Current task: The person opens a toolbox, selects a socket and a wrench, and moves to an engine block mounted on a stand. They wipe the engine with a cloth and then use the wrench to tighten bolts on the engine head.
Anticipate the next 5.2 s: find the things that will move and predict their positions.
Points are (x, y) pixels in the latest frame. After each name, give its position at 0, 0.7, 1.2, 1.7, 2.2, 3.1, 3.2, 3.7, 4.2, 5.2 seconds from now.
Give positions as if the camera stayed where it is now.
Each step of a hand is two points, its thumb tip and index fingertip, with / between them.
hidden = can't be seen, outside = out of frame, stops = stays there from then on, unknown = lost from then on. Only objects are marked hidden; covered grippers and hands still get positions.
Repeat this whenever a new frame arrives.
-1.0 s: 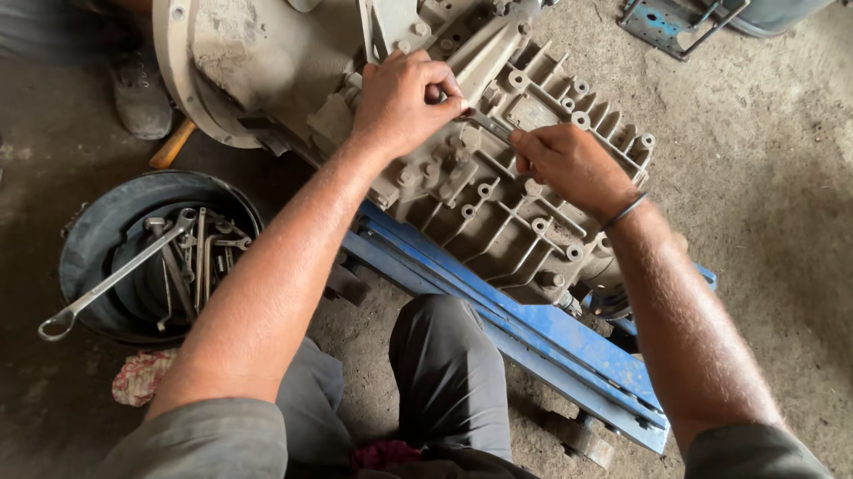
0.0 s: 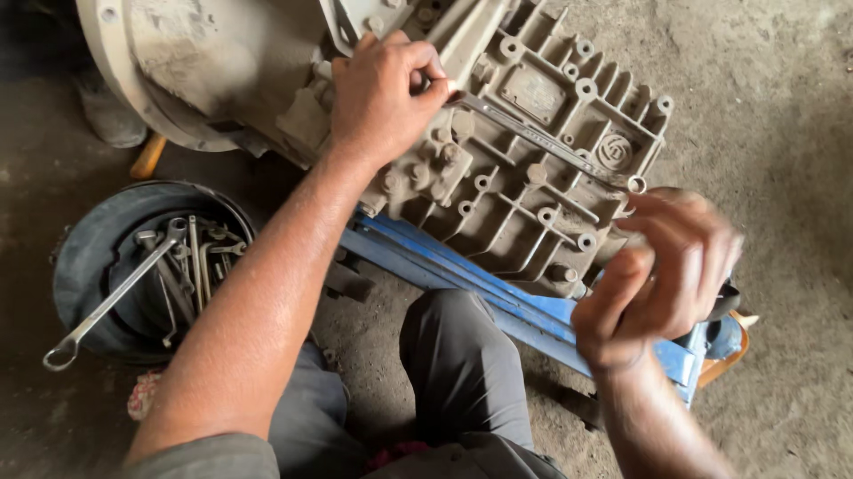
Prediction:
long silver ring wrench: (548, 141) (531, 81) (511, 2) (536, 85) (526, 82) (511, 70) (513, 67) (496, 97) (505, 92) (507, 48)
left hand: (449, 80)/(434, 84) (450, 84)/(433, 87) (458, 84)/(443, 79) (451, 79)/(444, 77) (448, 82)/(440, 79) (397, 23)/(402, 23) (399, 20)/(401, 27) (401, 28)/(406, 29) (398, 39)/(402, 43) (412, 36)/(409, 34)
right hand: (654, 147)/(642, 132) outside/(663, 4) outside (574, 68)/(545, 77) (565, 38)/(538, 46) (546, 68)/(521, 62) (540, 61)/(514, 55) (554, 107)/(540, 109) (597, 122)/(595, 115) outside

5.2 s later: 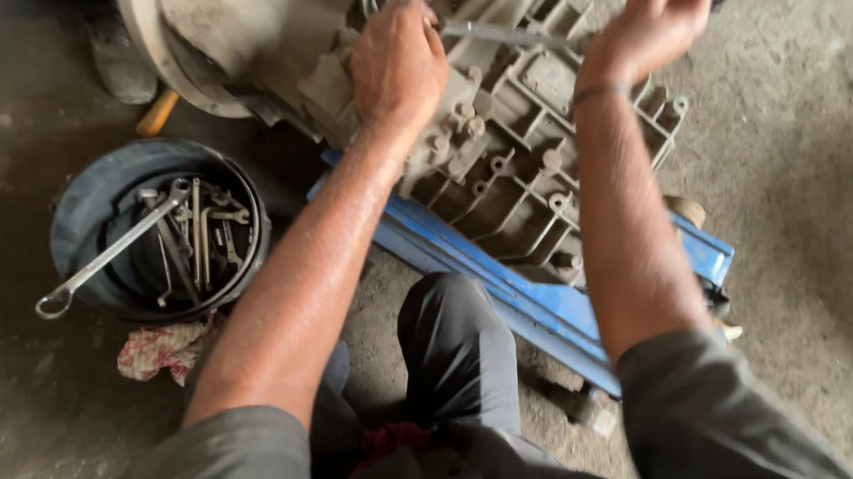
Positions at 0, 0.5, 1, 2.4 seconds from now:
long silver ring wrench: (522, 37) outside outside (524, 76)

